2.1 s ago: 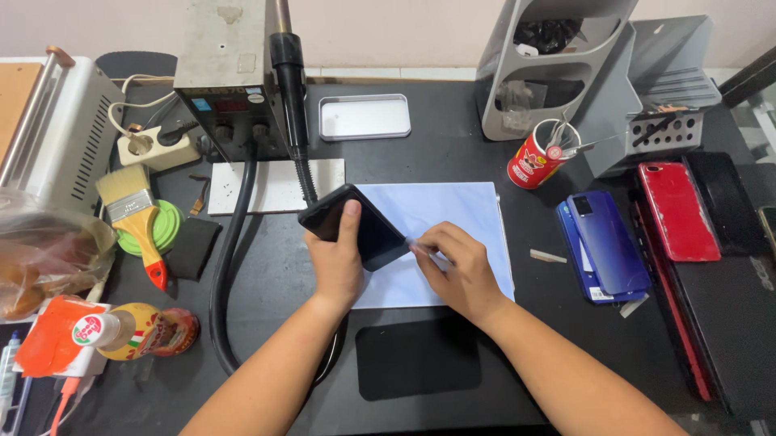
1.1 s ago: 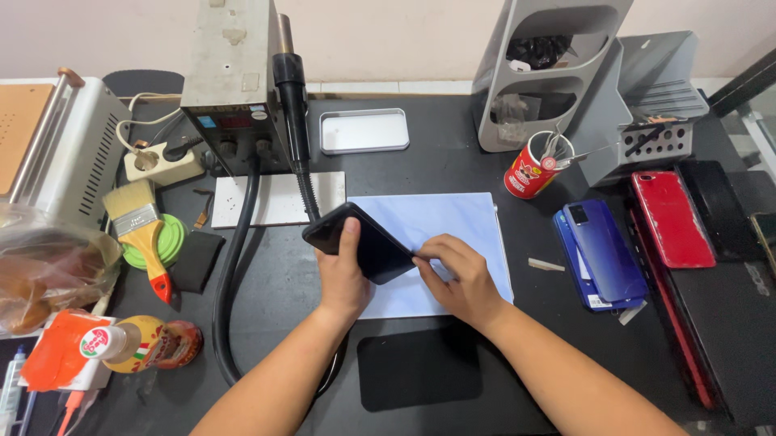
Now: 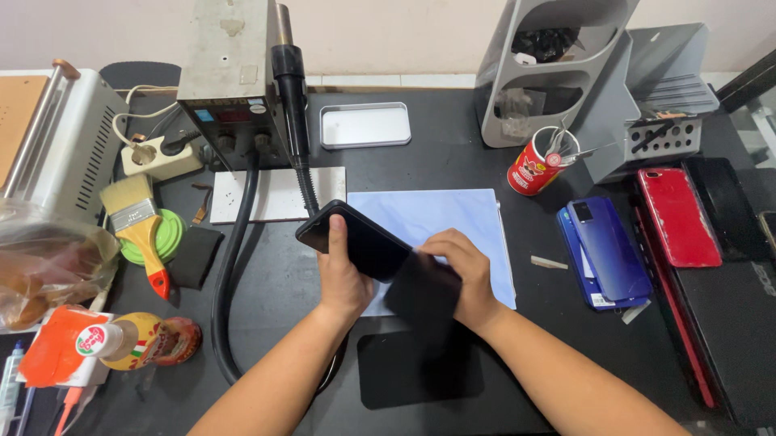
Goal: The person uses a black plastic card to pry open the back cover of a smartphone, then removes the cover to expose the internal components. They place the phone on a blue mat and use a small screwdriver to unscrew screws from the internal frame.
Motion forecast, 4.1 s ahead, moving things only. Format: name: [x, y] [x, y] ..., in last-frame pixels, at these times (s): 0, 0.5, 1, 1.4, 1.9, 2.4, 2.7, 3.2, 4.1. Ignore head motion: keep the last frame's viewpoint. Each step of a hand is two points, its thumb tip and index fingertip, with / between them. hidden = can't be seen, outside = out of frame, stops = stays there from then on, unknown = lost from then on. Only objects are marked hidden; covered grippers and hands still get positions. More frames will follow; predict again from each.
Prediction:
black smartphone: [356, 241] [365, 246] [370, 248] [378, 251] [387, 242] [401, 252] [402, 257] [408, 260] [390, 245]
black plastic card with gold lettering: [423, 298] [449, 295] [418, 309] [458, 260] [463, 238] [485, 206] [488, 208] [505, 189] [441, 204]
left hand: [332, 219]/[348, 216] [344, 223]/[356, 219] [360, 227]/[370, 224] [362, 230]/[377, 229] [363, 218]/[365, 209] [432, 267]/[365, 208] [441, 268]/[369, 204] [440, 278]/[383, 208] [403, 253]/[368, 200]
right hand: [420, 273]/[424, 253] [422, 254]/[424, 251] [421, 265]/[422, 251] [413, 254]/[417, 248] [422, 240]/[423, 233] [429, 236]/[430, 240] [429, 236]/[433, 238] [442, 219]/[443, 225] [444, 251]/[454, 216]

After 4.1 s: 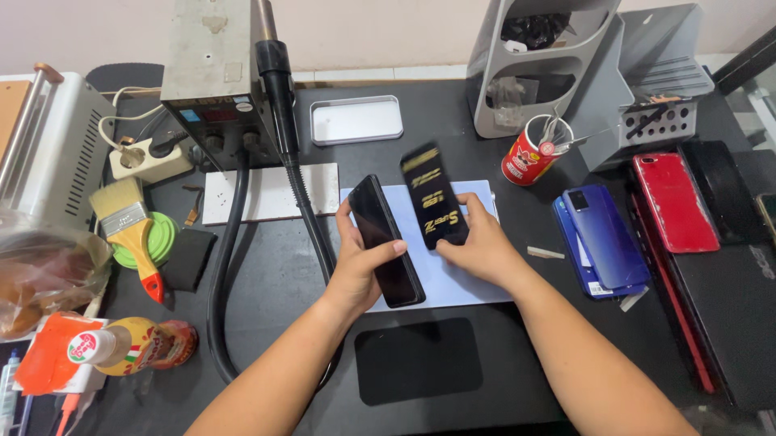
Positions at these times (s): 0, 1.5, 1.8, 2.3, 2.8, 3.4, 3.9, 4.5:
black smartphone: [386, 240] [378, 225] [379, 228] [408, 243] [408, 243] [380, 234] [388, 233] [411, 236]
black plastic card with gold lettering: [433, 197] [406, 185] stops
left hand: [399, 248]/[362, 195] [415, 245]/[350, 178] [407, 249]/[348, 180] [427, 278]/[388, 191] [429, 274]/[387, 190] [404, 262]/[358, 168] [404, 261]/[364, 174] [417, 278]/[389, 182]
right hand: [441, 244]/[450, 209] [422, 279]/[407, 241] [424, 280]/[409, 239] [433, 258]/[414, 221] [428, 259]/[411, 225] [414, 287]/[411, 223] [417, 283]/[412, 226] [444, 239]/[435, 191]

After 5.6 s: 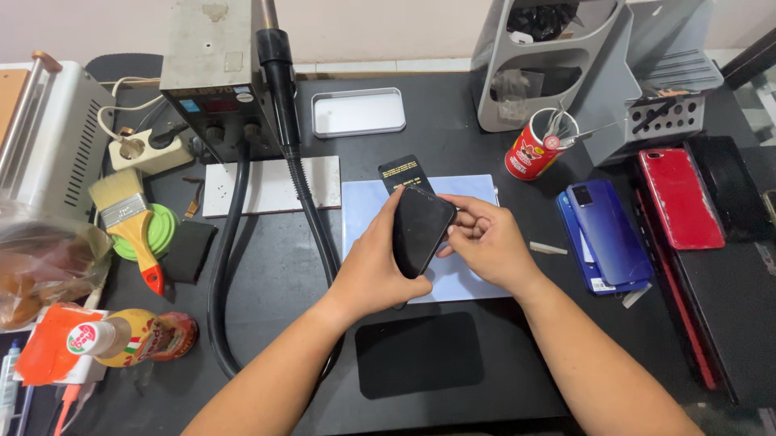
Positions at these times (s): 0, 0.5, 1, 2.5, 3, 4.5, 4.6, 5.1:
black smartphone: [417, 239] [395, 231] [390, 221] [395, 220] [396, 217] [388, 205] [387, 206] [378, 205]
black phone back cover: hidden [417, 232] [402, 221] [397, 219] [396, 216] [474, 181] [481, 171] [473, 187]
left hand: [422, 281]/[399, 186] [415, 246]/[382, 184] [406, 239]/[379, 185] [414, 222]/[387, 189] [408, 217]/[392, 187] [391, 213]/[389, 180] [393, 212]/[387, 180] [380, 208]/[374, 183]
right hand: [449, 229]/[434, 198] [424, 247]/[418, 207] [413, 268]/[408, 210] [391, 277]/[406, 214] [400, 279]/[418, 202] [471, 223]/[470, 191] [481, 210]/[489, 173] [486, 213]/[489, 174]

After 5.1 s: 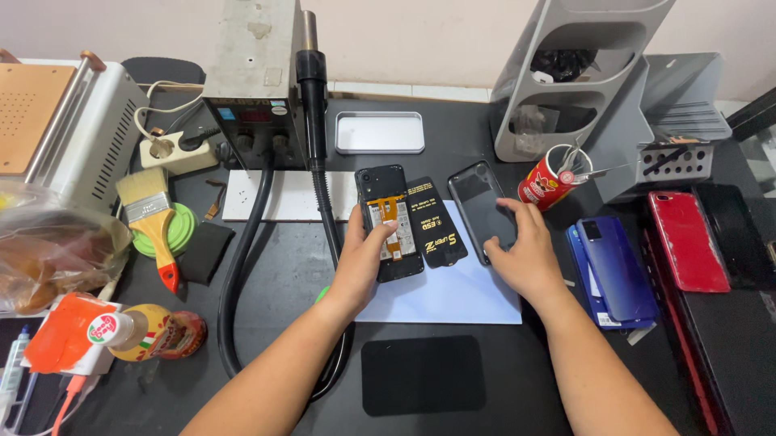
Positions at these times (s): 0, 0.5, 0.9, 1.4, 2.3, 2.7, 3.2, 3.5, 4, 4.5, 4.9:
black smartphone: [389, 223] [390, 224] [389, 226] [388, 226] [426, 250] [419, 278] stops
black plastic card with gold lettering: [434, 222] [434, 222] [432, 221] [435, 213] [434, 198] stops
left hand: [392, 225]/[387, 201] [391, 225]/[385, 200] [388, 224]/[383, 204] [385, 221]/[381, 205] [416, 240]/[385, 196] [417, 310]/[434, 242] [415, 307]/[429, 249] [416, 305]/[428, 250] stops
right hand: [494, 240]/[500, 202] [482, 235]/[488, 213] [433, 276]/[427, 238] [441, 262]/[445, 230] [436, 292]/[448, 222] [442, 311]/[433, 250] [439, 309]/[435, 255] [438, 307]/[433, 260] [438, 308]/[429, 260] [433, 302]/[424, 252] [434, 304]/[428, 253]

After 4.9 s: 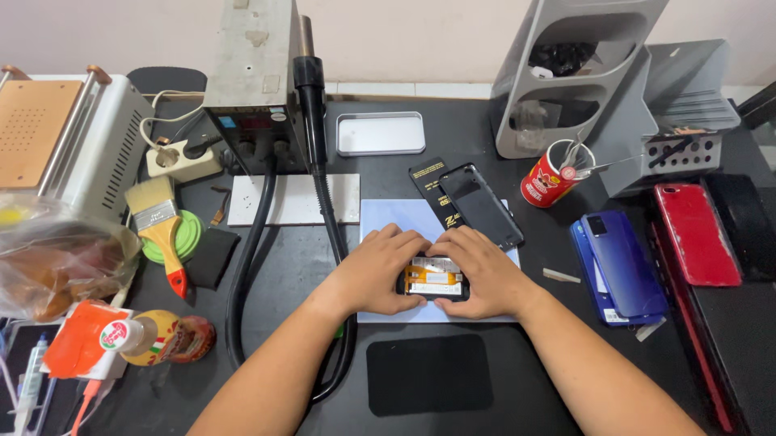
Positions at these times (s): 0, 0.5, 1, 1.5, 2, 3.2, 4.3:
small screwdriver with pink cap: [566, 176] [566, 176] [566, 176] [566, 176] [566, 176] [540, 189] [496, 225]
left hand: [416, 304]/[426, 251] [418, 303]/[428, 252] [420, 304]/[428, 251] [416, 306]/[425, 252] [415, 305]/[425, 247] [441, 292]/[434, 232] [420, 302]/[440, 264]
right hand: [440, 303]/[432, 252] [441, 304]/[434, 252] [440, 303]/[434, 250] [438, 304]/[431, 251] [434, 299]/[432, 250] [580, 167]/[607, 167] [482, 236]/[522, 210]

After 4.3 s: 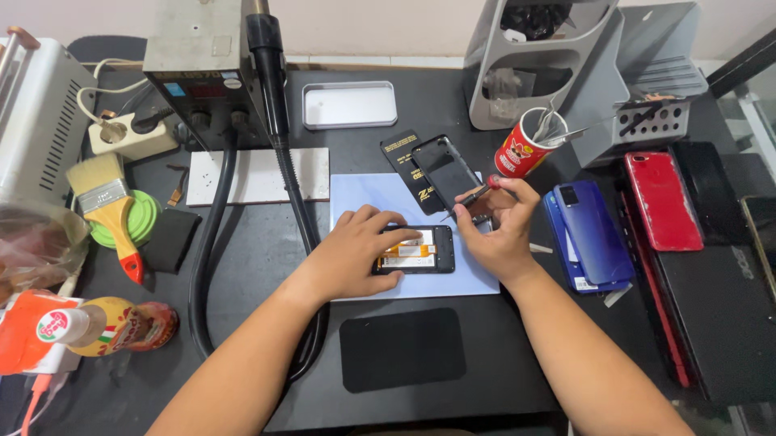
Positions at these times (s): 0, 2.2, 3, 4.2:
small screwdriver with pink cap: [470, 199] [454, 210] [457, 211] [450, 213]
left hand: [395, 279]/[415, 240] outside [407, 281]/[405, 226] [408, 282]/[405, 225]
right hand: [457, 211]/[496, 183] [444, 221]/[470, 195] [446, 219]/[470, 194] [437, 228]/[463, 201]

